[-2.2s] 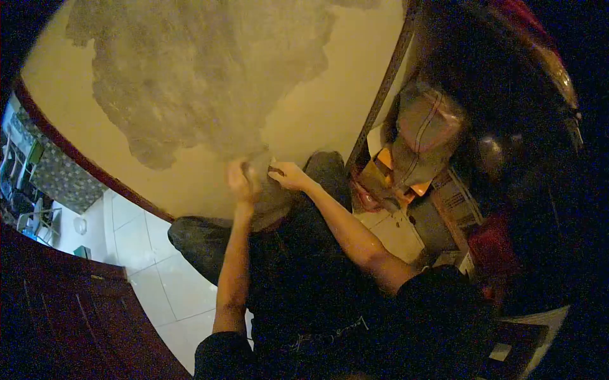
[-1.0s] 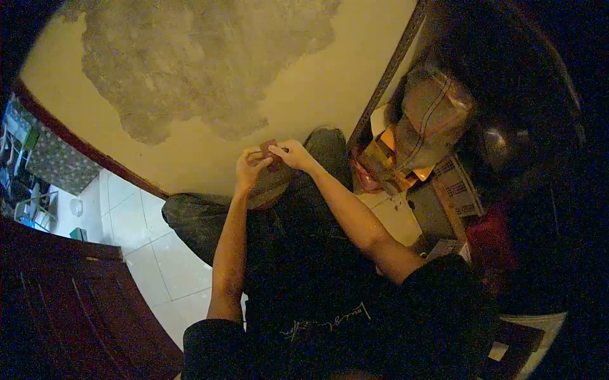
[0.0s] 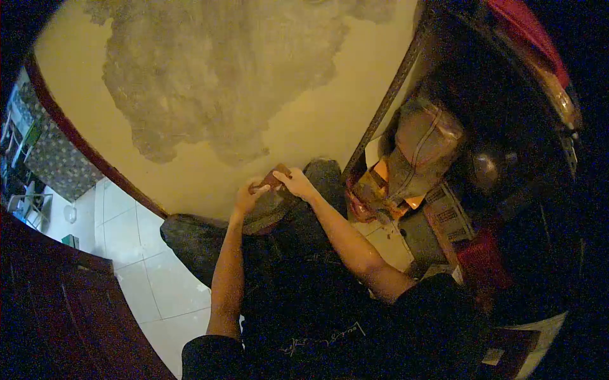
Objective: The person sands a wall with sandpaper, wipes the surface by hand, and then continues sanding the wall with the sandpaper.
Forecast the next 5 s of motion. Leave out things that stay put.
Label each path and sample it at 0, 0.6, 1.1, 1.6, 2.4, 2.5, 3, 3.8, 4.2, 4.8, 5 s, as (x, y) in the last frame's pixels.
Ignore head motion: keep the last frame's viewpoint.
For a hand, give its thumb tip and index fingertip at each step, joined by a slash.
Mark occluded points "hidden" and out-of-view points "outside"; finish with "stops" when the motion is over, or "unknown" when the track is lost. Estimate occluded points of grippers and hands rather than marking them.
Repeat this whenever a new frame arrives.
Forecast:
left hand: (266, 185)/(263, 180) (260, 180)/(257, 177) (269, 186)/(268, 181) (268, 187)/(269, 182) (261, 175)/(275, 182) (258, 175)/(271, 178) (268, 179)/(271, 177) (269, 178)/(274, 180) (270, 182)/(274, 182) stops
right hand: (274, 173)/(273, 180) (274, 179)/(277, 182) (271, 191)/(266, 173) (273, 189)/(269, 180) (273, 181)/(273, 176) (272, 184)/(272, 180) (273, 180)/(276, 181) (271, 187)/(274, 187) (269, 193)/(272, 190) (271, 191)/(276, 193) (274, 187)/(277, 188)

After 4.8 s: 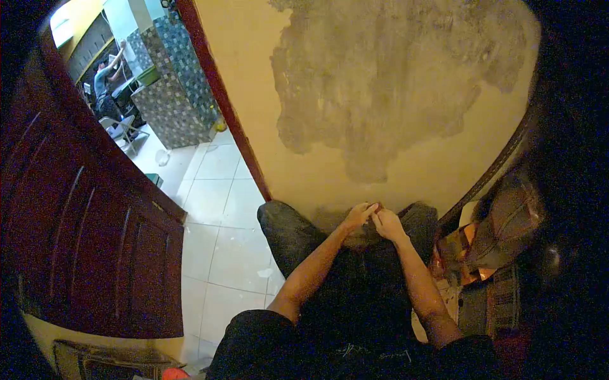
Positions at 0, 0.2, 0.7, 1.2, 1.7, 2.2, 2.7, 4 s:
brown sandpaper with white backing: (377, 208) (378, 203) (373, 203) (374, 205) (378, 201) (442, 150) (464, 125) (486, 107)
left hand: (375, 206)/(376, 207) (377, 208)/(378, 208) (377, 207)/(377, 207) (374, 206)/(375, 207) (376, 204)/(380, 202) (371, 199)/(368, 191) (340, 62)/(321, 37) unknown
right hand: (373, 214)/(376, 217) (376, 212)/(377, 214) (375, 212)/(371, 214) (372, 212)/(374, 215) (373, 210)/(374, 210) (424, 153)/(423, 154) (451, 115)/(471, 113) (473, 99)/(492, 97)

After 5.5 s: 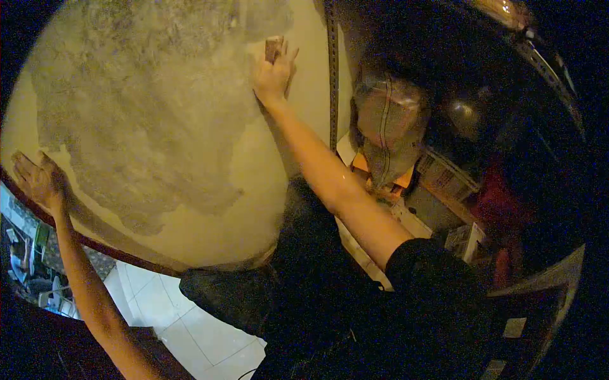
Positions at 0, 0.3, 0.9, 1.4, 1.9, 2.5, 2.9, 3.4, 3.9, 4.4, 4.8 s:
brown sandpaper with white backing: (273, 49) (268, 68) (257, 93) (260, 58) (224, 9) (206, 115) outside (191, 169) outside (223, 218) (246, 218)
left hand: (36, 154)/(20, 153) (38, 161)/(16, 161) (34, 169)/(17, 168) (39, 152)/(20, 152) (46, 138)/(25, 135) (46, 141)/(24, 137) (43, 144)/(23, 141) (41, 148)/(20, 147) (40, 147)/(19, 145) (38, 156)/(17, 155) (116, 147)/(87, 137)
right hand: (258, 56)/(271, 42) (253, 71)/(261, 61) (248, 98)/(257, 79) (252, 65)/(254, 54) (215, 27)/(216, 10) (207, 118)/(196, 106) (173, 12)/outside (193, 173)/(180, 160) (169, 1)/outside (223, 219)/(212, 211) (244, 214)/(250, 218)

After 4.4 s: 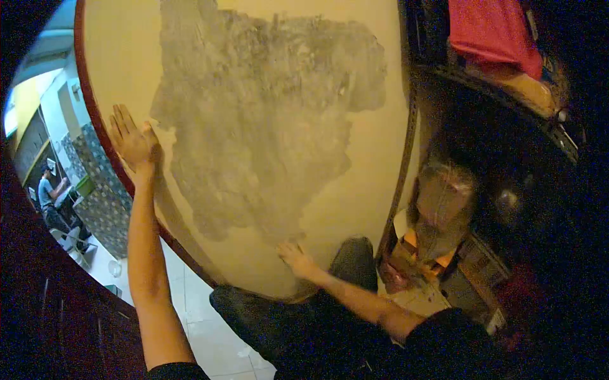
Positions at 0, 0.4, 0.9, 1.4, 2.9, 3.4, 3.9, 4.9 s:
brown sandpaper with white backing: (285, 253) (305, 259) (319, 243) (317, 247) (295, 203) (297, 201) (296, 203) (305, 166)
left hand: (144, 120)/(122, 104) (223, 153)/(201, 132) (294, 209)/(305, 190) (295, 203)/(294, 182) (271, 250)/(253, 238) stops
right hand: (284, 253)/(277, 243) (305, 255)/(308, 260) (319, 241)/(324, 249) (317, 245)/(322, 252) (300, 203)/(290, 191) (305, 198)/(295, 186) (298, 202)/(288, 189) (306, 185)/(297, 169)

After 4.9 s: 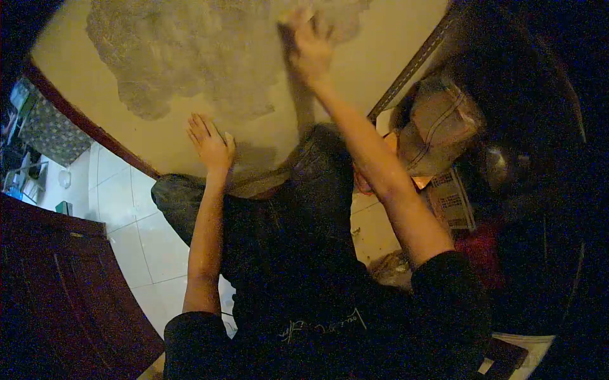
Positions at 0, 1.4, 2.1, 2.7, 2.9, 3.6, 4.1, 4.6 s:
brown sandpaper with white backing: (296, 21) (268, 111) (269, 96) (269, 101) (297, 39) (312, 10) (268, 100) (265, 59)
right hand: (289, 46)/(283, 22) (277, 110)/(260, 101) (278, 94)/(261, 81) (279, 98)/(261, 85) (305, 45)/(293, 26) (316, 20)/outside (277, 98)/(262, 83) (272, 61)/(267, 39)

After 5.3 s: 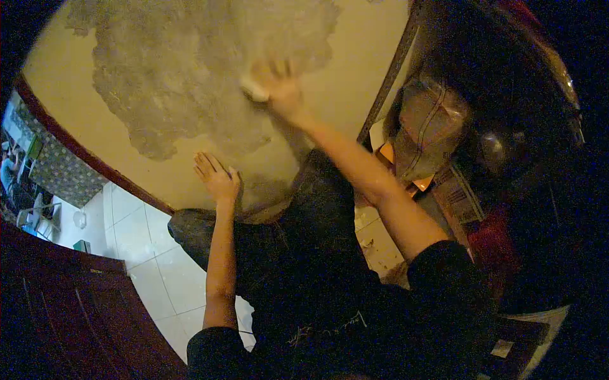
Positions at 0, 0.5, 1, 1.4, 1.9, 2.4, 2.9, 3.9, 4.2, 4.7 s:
brown sandpaper with white backing: (254, 86) (273, 26) (267, 115) (252, 77) (270, 167) (273, 172) (272, 174) (261, 1) (245, 121) (255, 33)
left hand: (229, 166)/(206, 152) (230, 166)/(207, 152) (230, 166)/(208, 152) (231, 163)/(208, 148) (242, 142)/(220, 124) (263, 111)/(265, 89) (253, 54)/(249, 25) outside unknown
right hand: (264, 85)/(253, 66) (273, 49)/(264, 26) (276, 112)/(259, 101) (263, 78)/(254, 56) (272, 173)/(270, 169) (272, 178)/(281, 181) (271, 180)/(280, 182) (265, 24)/outside (255, 120)/(238, 106) (268, 41)/(252, 22)

